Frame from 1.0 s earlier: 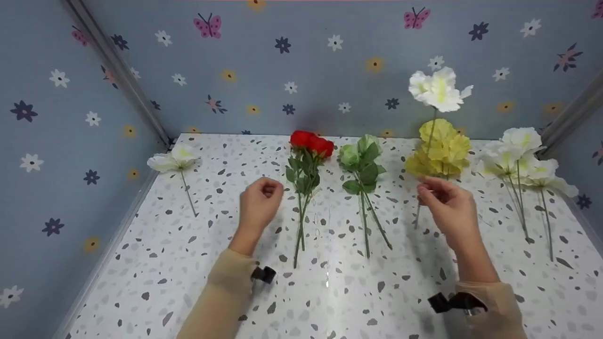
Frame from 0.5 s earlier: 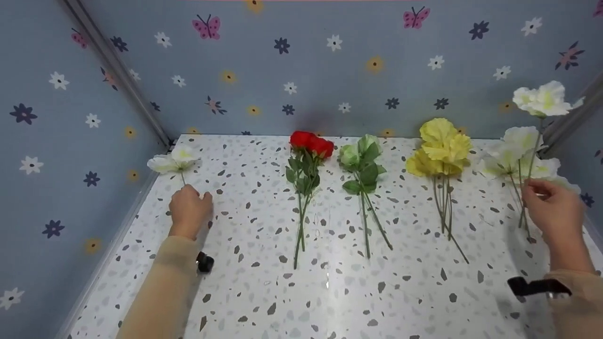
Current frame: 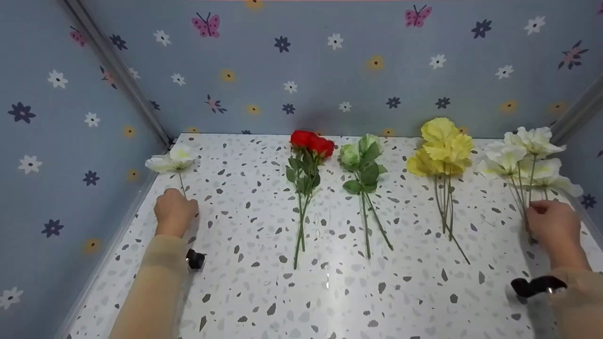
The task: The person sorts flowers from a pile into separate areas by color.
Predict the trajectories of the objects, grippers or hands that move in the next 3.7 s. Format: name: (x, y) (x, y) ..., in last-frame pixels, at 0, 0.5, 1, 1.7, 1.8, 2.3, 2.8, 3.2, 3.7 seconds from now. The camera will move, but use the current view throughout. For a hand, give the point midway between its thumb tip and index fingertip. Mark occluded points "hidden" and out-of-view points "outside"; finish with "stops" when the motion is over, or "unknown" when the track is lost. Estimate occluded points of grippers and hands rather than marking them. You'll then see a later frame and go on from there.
white artificial flower: (536, 153) (550, 156) (556, 157) stops
white artificial flower: (175, 165) (175, 165) (179, 159) (254, 122) (282, 125) (371, 150) (379, 153) (384, 152) (436, 130)
left hand: (181, 199) (180, 202) (183, 202) (268, 184) (289, 191) (355, 222) (361, 233) (359, 233) (355, 230)
right hand: (524, 203) (530, 208) (521, 197) (429, 183) (407, 188) (359, 203) (360, 207) (359, 207) (406, 186)

